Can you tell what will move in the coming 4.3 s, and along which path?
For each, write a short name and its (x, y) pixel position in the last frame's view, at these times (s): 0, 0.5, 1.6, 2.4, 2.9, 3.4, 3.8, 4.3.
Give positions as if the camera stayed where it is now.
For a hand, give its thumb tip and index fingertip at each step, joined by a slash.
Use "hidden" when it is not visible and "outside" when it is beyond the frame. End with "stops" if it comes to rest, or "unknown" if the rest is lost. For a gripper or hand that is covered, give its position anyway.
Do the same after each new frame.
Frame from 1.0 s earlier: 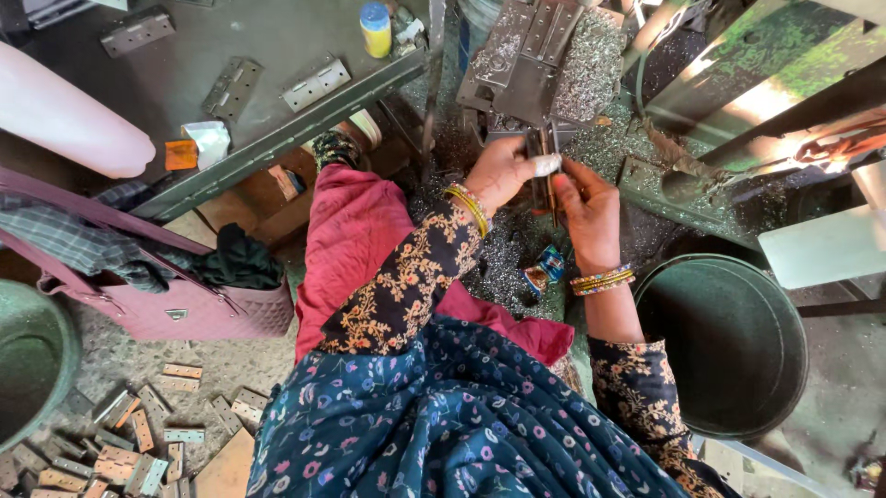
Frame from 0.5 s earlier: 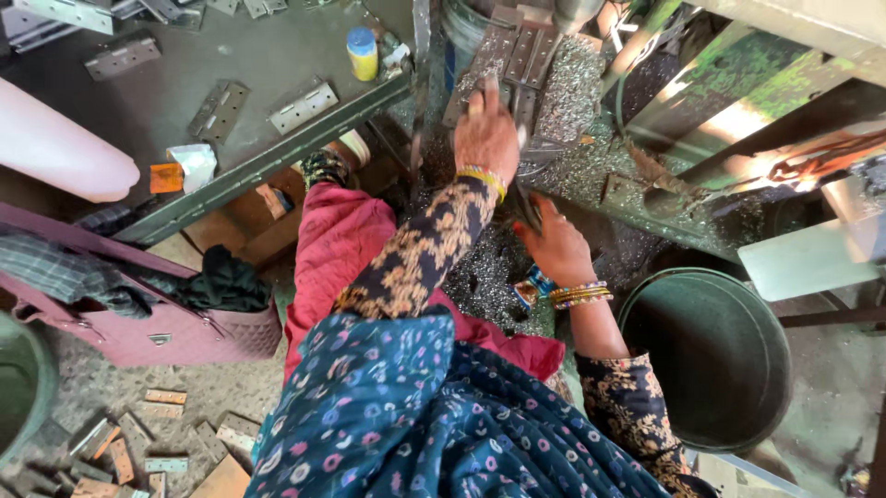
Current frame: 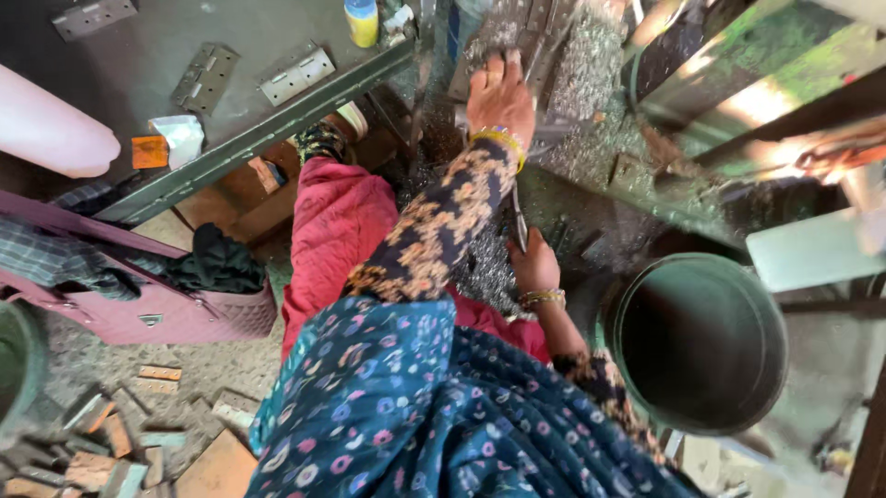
metal press lever: (519, 224) (526, 217) (519, 218) (521, 191) (521, 191) (521, 191) (516, 203) (515, 213)
left hand: (525, 92)/(515, 76) (528, 82)/(525, 77) (543, 45)/(537, 28) (537, 84)/(526, 63) (569, 77)/(561, 76) (537, 82)/(531, 72) (528, 84)/(525, 72) (543, 73)/(538, 66)
right hand: (509, 238)/(528, 235) (524, 227)/(546, 225) (523, 229)/(542, 231) (555, 176)/(581, 159) (563, 166)/(569, 163) (525, 222)/(548, 214) (524, 231)/(539, 235) (527, 227)/(545, 231)

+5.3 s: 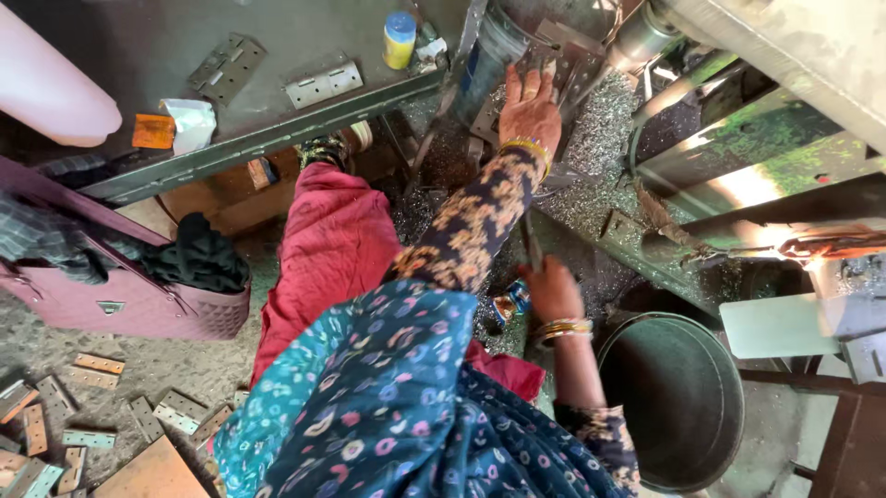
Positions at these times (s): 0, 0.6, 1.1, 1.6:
silver metal hinge: (324, 84) (324, 84) (339, 84) (449, 88)
metal press lever: (532, 246) (533, 206) stops
left hand: (551, 106)/(552, 87) (564, 87)/(558, 68) (317, 77)/(314, 63) (433, 102)/(443, 82)
right hand: (516, 272)/(530, 275) (570, 224)/(585, 214) (589, 196)/(597, 198) (552, 208)/(574, 179)

